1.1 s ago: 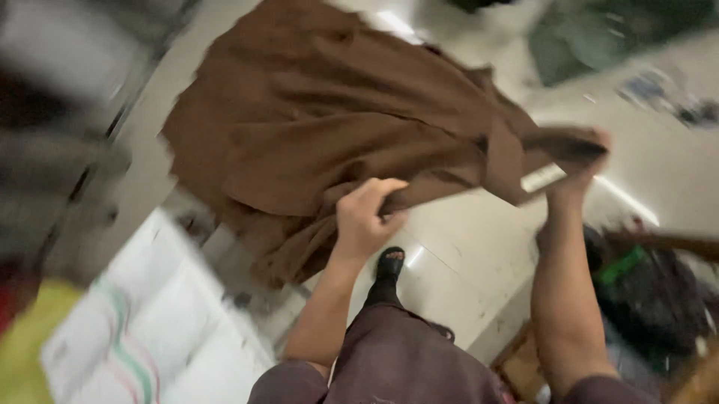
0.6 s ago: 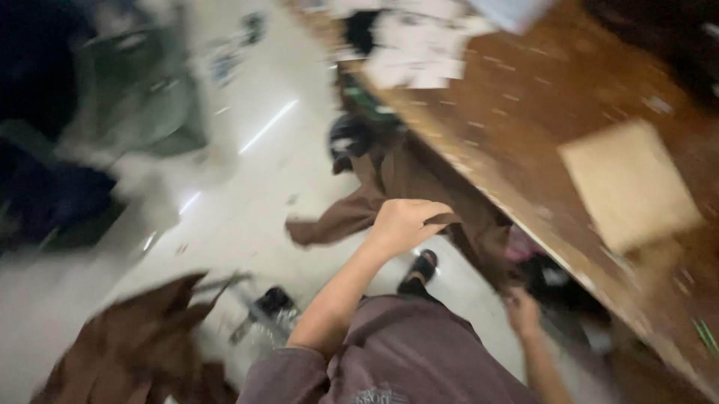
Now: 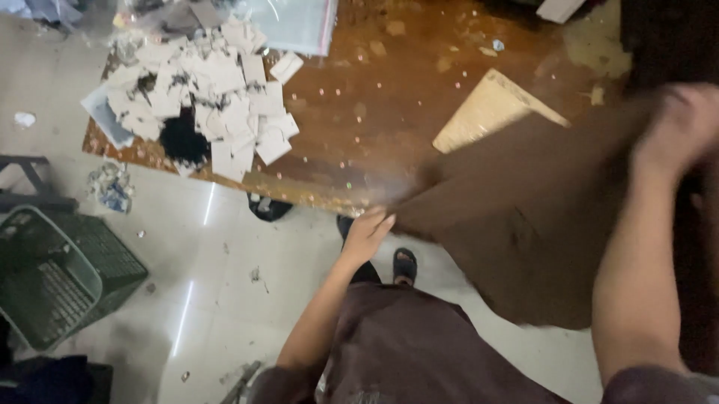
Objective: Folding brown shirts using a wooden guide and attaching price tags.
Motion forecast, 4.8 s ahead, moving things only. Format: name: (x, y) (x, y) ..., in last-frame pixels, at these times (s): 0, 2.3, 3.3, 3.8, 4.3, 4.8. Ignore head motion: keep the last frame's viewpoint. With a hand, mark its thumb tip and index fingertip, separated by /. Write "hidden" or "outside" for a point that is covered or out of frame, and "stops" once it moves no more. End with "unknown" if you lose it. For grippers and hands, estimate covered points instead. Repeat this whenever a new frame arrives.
brown shirt: (534, 219) (397, 127) (420, 134) (441, 178) (442, 122) (446, 102)
wooden folding board: (494, 112) (522, 73) (332, 120) stops
left hand: (391, 219)/(379, 233) (313, 140)/(312, 129) (256, 188)/(258, 185) (299, 244)/(299, 234) (292, 117)/(282, 87) (277, 175)/(266, 174)
right hand: (664, 106)/(660, 98) (537, 95)/(546, 91) (521, 289)/(521, 294) (469, 256)/(470, 249) (460, 200)/(471, 188) (389, 178)/(395, 166)

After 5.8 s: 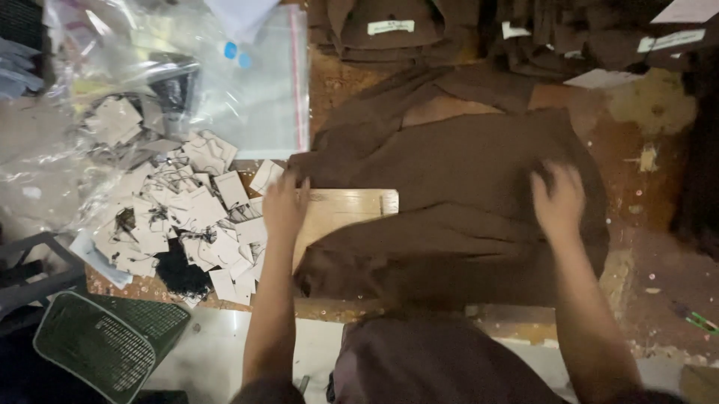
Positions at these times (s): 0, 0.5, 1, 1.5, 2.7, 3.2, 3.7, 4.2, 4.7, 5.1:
brown shirt: (449, 196) (436, 251) (422, 266) (383, 326) (447, 274) (455, 277) (428, 277) (423, 284) (339, 291) (328, 261)
wooden folding board: (337, 213) (337, 213) (337, 213) (337, 213) (337, 213) (337, 213) (337, 213) (337, 213) (337, 213) (298, 229)
left hand: (306, 182)/(296, 171) (331, 246)/(324, 239) (331, 266)/(327, 261) (332, 282)/(333, 274) (493, 293)/(484, 274) (591, 364)/(584, 318) (503, 322)/(496, 306) (550, 384)/(503, 342) (304, 321)/(303, 305) (291, 305)/(294, 304)
right hand: (538, 175)/(546, 164) (539, 253)/(544, 242) (472, 143)/(467, 130) outside (610, 266)/(625, 239) (580, 245)/(593, 218) (541, 235)/(538, 219) (535, 283)/(517, 279) (293, 265)/(300, 252) (330, 215)/(338, 194)

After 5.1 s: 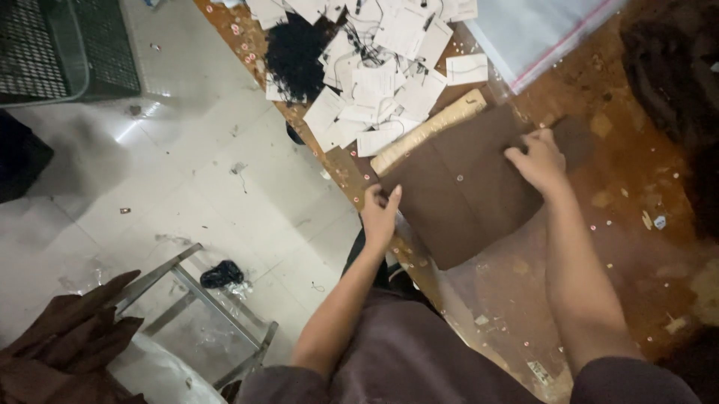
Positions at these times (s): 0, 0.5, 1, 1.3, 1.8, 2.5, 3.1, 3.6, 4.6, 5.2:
brown shirt: (463, 185) (486, 235) (492, 240) (496, 243) (506, 211) (502, 182) (514, 203) (514, 203) (518, 227) (521, 224)
wooden folding board: (429, 131) (506, 306) (483, 265) (519, 280) (596, 290) stops
white price tag: hidden hidden hidden hidden hidden hidden (499, 304) (471, 298) (512, 287) (507, 284)
left hand: (397, 188)/(379, 188) (423, 312)/(434, 296) (441, 293)/(430, 278) (446, 287)/(430, 275) (441, 216)/(429, 211) (426, 190)/(429, 186) (507, 319)/(499, 309) (476, 309)/(471, 297) (500, 286)/(495, 280) (501, 284)/(503, 281)
right hand: (509, 153)/(521, 143) (581, 246)/(565, 238) (497, 281)/(494, 282) (540, 323)/(540, 326) (571, 263)/(599, 268) (488, 214)/(511, 190) (505, 310)/(501, 288) (528, 311)/(520, 312) (487, 276)/(480, 278) (487, 270)/(483, 264)

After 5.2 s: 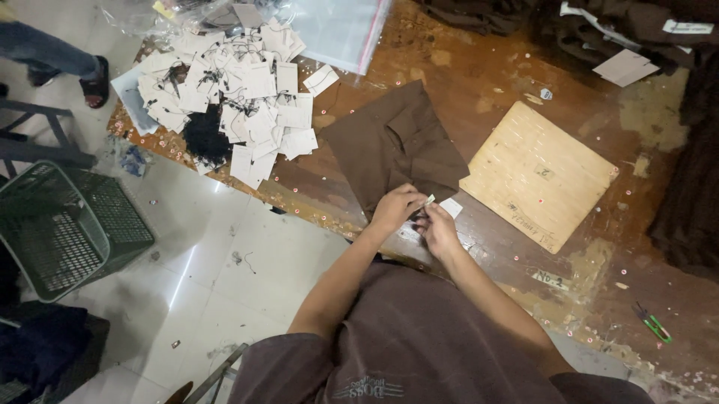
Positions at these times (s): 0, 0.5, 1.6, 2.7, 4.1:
brown shirt: (393, 146) (396, 146) (396, 146) (396, 146) outside
white price tag: (451, 208) (454, 209) (431, 223) (428, 219) outside
left hand: (422, 203)/(426, 201) (399, 174)/(402, 174) (422, 194)/(420, 166) (424, 190)/(429, 165) outside
right hand: (426, 205)/(423, 204) (431, 234)/(427, 224) (429, 194)/(429, 190) (430, 191)/(428, 187) outside

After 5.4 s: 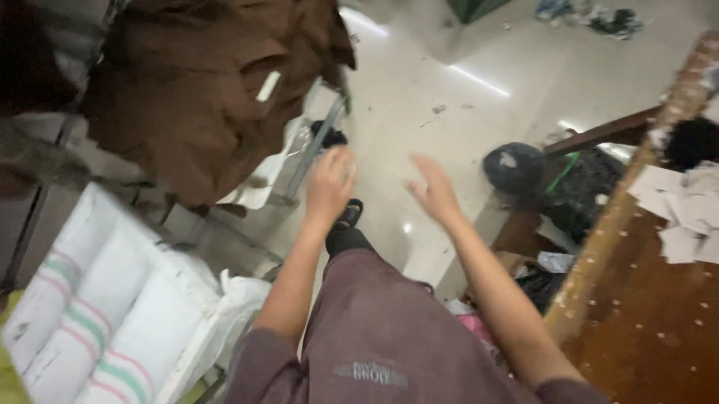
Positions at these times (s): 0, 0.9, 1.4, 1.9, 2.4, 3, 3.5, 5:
brown shirt: (208, 90) outside (405, 60) (519, 400) outside outside outside outside
left hand: (352, 170)/(351, 154) (156, 92)/(162, 87) (418, 100)/(427, 98) outside (612, 352)/(596, 339) (673, 352)/(688, 361) outside (669, 356)/(682, 361)
right hand: (410, 182)/(413, 159) (242, 5)/(228, 3) (554, 213)/(551, 208) outside outside outside outside outside

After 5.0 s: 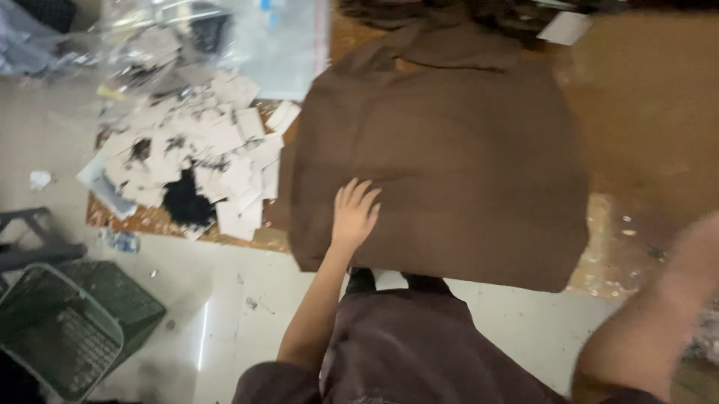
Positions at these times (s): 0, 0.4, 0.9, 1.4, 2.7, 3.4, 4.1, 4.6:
wooden folding board: (657, 123) (335, 180) (310, 169) stops
brown shirt: (444, 168) (405, 185) (405, 185) (431, 248) (452, 144) (462, 96) (420, 151) (396, 165)
left hand: (377, 203)/(377, 189) (262, 220)/(258, 206) (273, 266)/(266, 254) (303, 287)/(290, 271) (340, 185)/(341, 171) (343, 72)/(323, 65) (327, 179)/(326, 162) (317, 177)/(320, 166)
right hand: (680, 211)/(687, 207) (386, 192)/(397, 185) (499, 284)/(502, 287) (493, 300)/(491, 287) (419, 96)/(426, 87) (543, 77)/(554, 56) (487, 163)/(495, 150) (419, 132)/(431, 118)

